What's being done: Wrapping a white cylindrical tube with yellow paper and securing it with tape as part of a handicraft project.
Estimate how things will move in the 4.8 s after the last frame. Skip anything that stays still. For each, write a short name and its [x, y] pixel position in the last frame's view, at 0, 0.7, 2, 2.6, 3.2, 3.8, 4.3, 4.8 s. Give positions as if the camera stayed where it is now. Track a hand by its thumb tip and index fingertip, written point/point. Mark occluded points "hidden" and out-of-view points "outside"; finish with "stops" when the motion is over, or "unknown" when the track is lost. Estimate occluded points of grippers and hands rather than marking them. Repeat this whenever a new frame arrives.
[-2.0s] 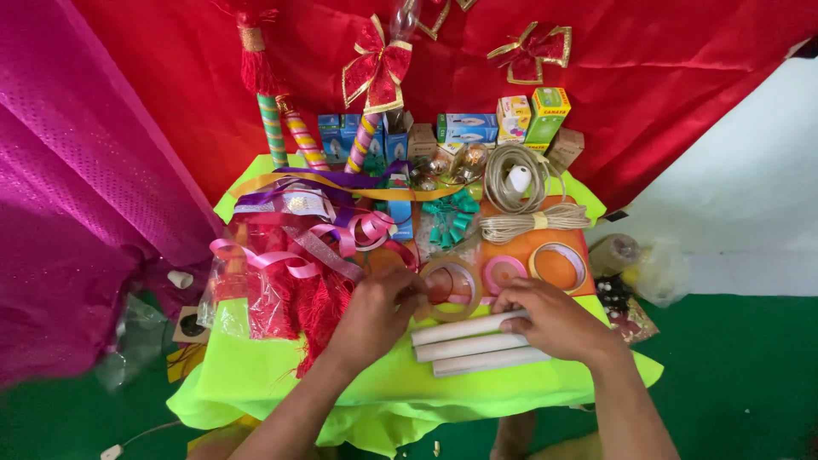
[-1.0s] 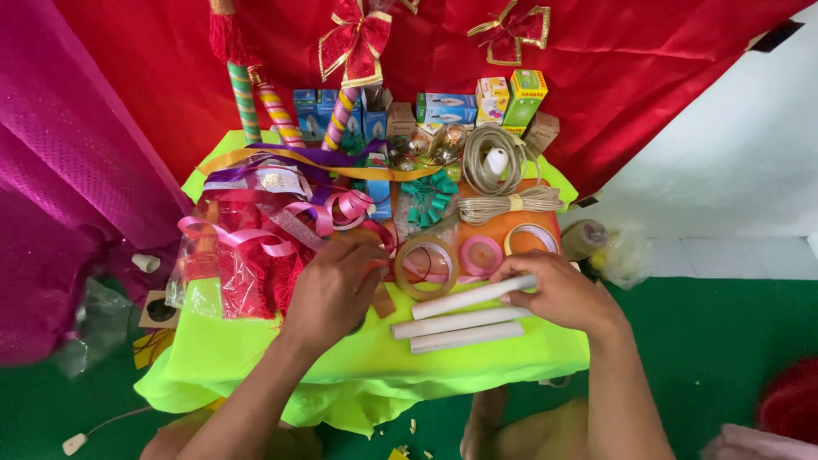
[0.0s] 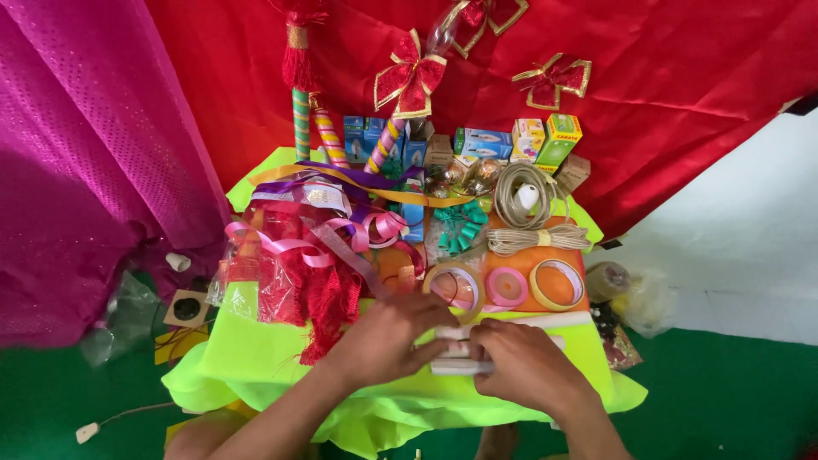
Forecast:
short white tube: [470, 362] [446, 274] [456, 256] [456, 257] [453, 259] [446, 260] [440, 260] [439, 256]
left hand: [444, 346]/[450, 328] [399, 264]/[380, 254] [386, 261]/[395, 253] [385, 260]/[391, 234] [380, 258]/[386, 234] [377, 256]/[377, 233] [376, 255]/[375, 231] [371, 252]/[372, 231]
right hand: [487, 381]/[486, 363] [477, 302]/[483, 270] [519, 279]/[527, 263] [512, 288]/[525, 265] [527, 284]/[521, 265] [516, 282]/[505, 258] [510, 290]/[502, 267] [507, 283]/[499, 259]

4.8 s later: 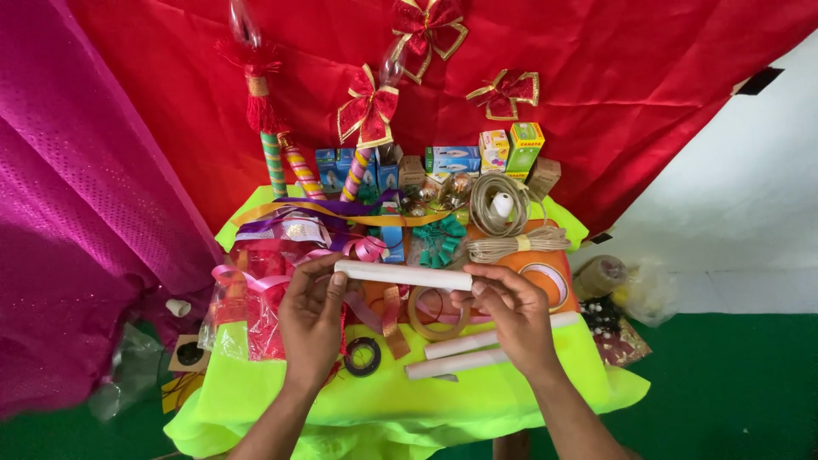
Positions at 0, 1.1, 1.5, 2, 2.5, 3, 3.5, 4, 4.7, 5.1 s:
short white tube: [404, 275] [414, 256] [406, 247] [387, 261] [415, 258] [429, 268] [429, 273] [427, 260] [369, 274] [420, 242]
left hand: [342, 279]/[341, 258] [355, 276]/[355, 266] [345, 269]/[343, 249] [338, 262]/[345, 257] [362, 274]/[375, 268] [367, 282]/[373, 277] [373, 288]/[379, 288] [365, 281]/[378, 266] [342, 285]/[341, 277] [61, 342]/[45, 336]
right hand: [478, 291]/[468, 269] [465, 248]/[466, 252] [460, 248]/[461, 249] [442, 281]/[436, 269] [469, 258]/[460, 250] [492, 272]/[494, 271] [488, 286]/[501, 282] [501, 273]/[499, 256] [381, 278]/[380, 254] [412, 254]/[417, 246]

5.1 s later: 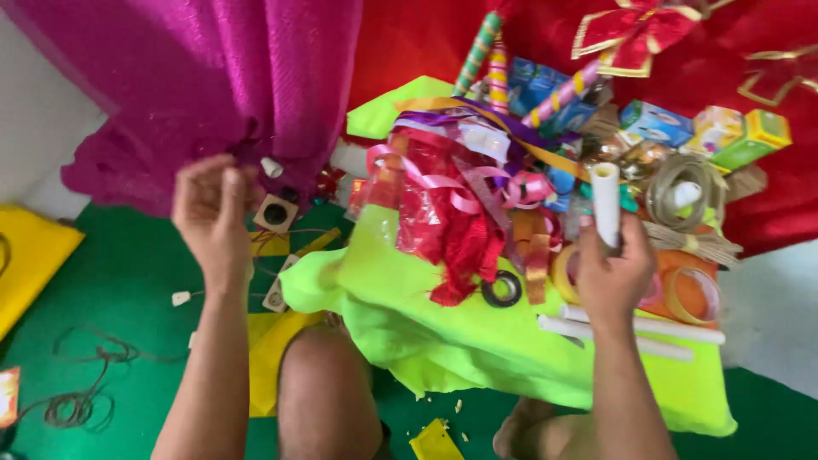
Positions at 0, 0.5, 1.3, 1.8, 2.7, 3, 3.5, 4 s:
short white tube: [607, 215] [620, 228] [637, 238] [648, 244] [630, 239] [613, 246] [505, 283] [727, 231]
large yellow sheet: hidden [274, 382] [238, 314] [253, 302] [250, 314] [254, 247] [476, 348] [520, 286]
left hand: [238, 173]/[226, 160] [288, 314]/[285, 308] [217, 350]/[227, 345] [231, 329]/[252, 328] [235, 304]/[246, 308] [223, 251]/[245, 231] [430, 297]/[451, 306] [416, 224]/[430, 227]
right hand: [590, 224]/[599, 217] [597, 236]/[609, 227] [637, 237]/[633, 237] [618, 248]/[628, 240] [601, 247]/[618, 238] [589, 253]/[603, 243] [531, 275]/[476, 283] [661, 264]/[679, 223]

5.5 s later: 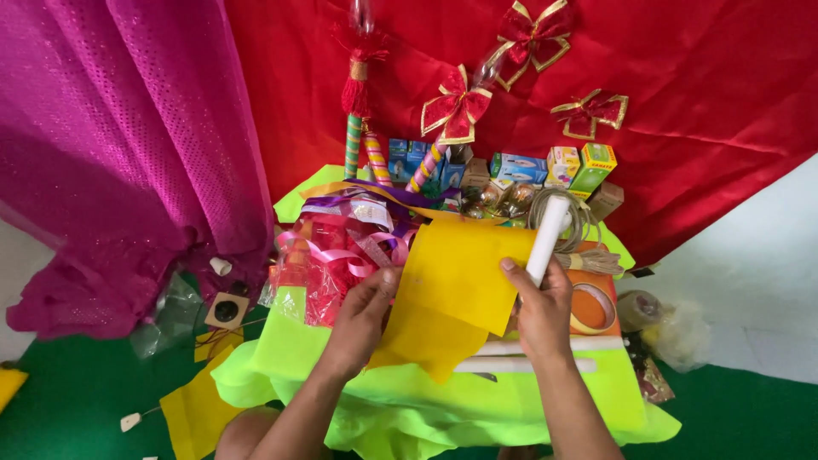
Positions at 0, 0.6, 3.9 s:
short white tube: [544, 245] [616, 257] hidden
large yellow sheet: [428, 322] [355, 264] [195, 411]
small yellow sheet: [470, 271] [528, 271] [492, 279]
left hand: [389, 274]/[415, 275] [293, 257]/[313, 250] [212, 352]/[225, 337]
right hand: [505, 260]/[517, 263] [577, 255]/[592, 266] [602, 316]/[583, 313]

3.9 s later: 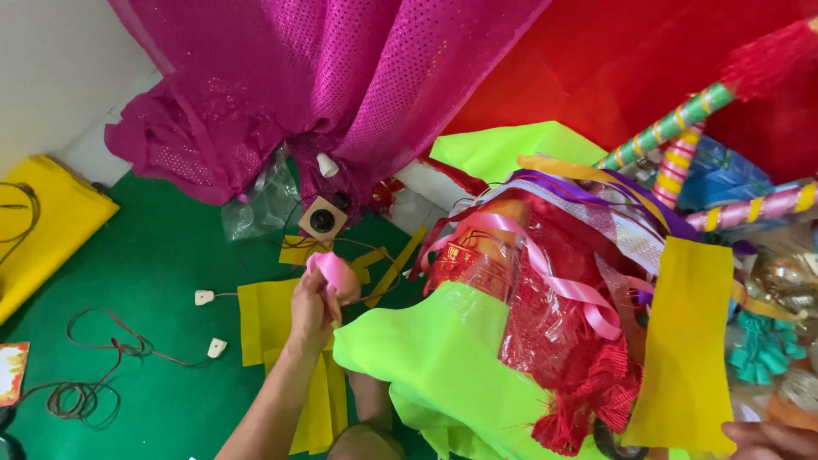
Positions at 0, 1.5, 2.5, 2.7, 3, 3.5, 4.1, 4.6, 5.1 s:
large yellow sheet: [279, 322] [306, 284] outside outside outside outside outside outside outside
small yellow sheet: [684, 345] [682, 320] outside stops
pink fabric strip: [332, 272] [713, 383] stops
left hand: [314, 265]/[330, 252] [293, 256]/[294, 252] outside/[808, 364] outside/[814, 391] [811, 410]/[798, 393] [743, 335]/[730, 328] [783, 402]/[748, 389] [749, 319]/[775, 381] outside/[804, 421]
right hand: [782, 443]/[756, 427] [747, 414]/[738, 380] outside outside outside outside outside outside outside

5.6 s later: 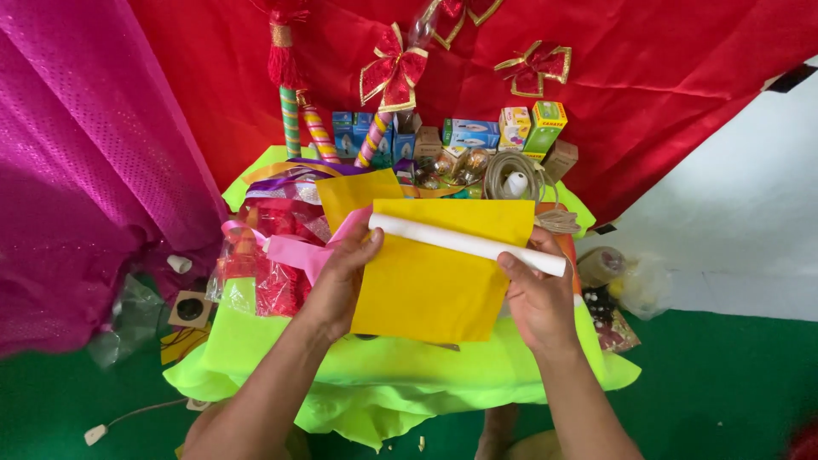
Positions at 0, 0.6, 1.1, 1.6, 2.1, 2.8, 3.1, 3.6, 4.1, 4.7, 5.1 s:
long white tube: [467, 244] [478, 256] [350, 259] [349, 249] [329, 249] [382, 250] [397, 247] [424, 249] [431, 242] [422, 271] [451, 275]
large yellow sheet: [438, 270] [419, 268] [420, 232] [403, 221] [400, 223] [418, 234] [423, 230] [429, 231] [430, 225] [444, 247] [432, 228]
left hand: [396, 228]/[391, 217] [375, 231]/[406, 233] [382, 240]/[401, 224] [373, 238]/[369, 208] [364, 233]/[346, 196] [356, 228]/[354, 207] [355, 226]/[357, 207] [360, 235]/[360, 217] [356, 237]/[358, 215] [427, 260]/[419, 236] [446, 289]/[438, 240]
right hand: [505, 258]/[516, 226] [521, 244]/[517, 238] [418, 301]/[423, 280] [452, 279]/[463, 252] [438, 294]/[430, 273] [492, 264]/[494, 248] [498, 262]/[502, 243] [505, 256]/[510, 241] [509, 257]/[515, 238] [473, 266]/[479, 245] [495, 255]/[502, 259]

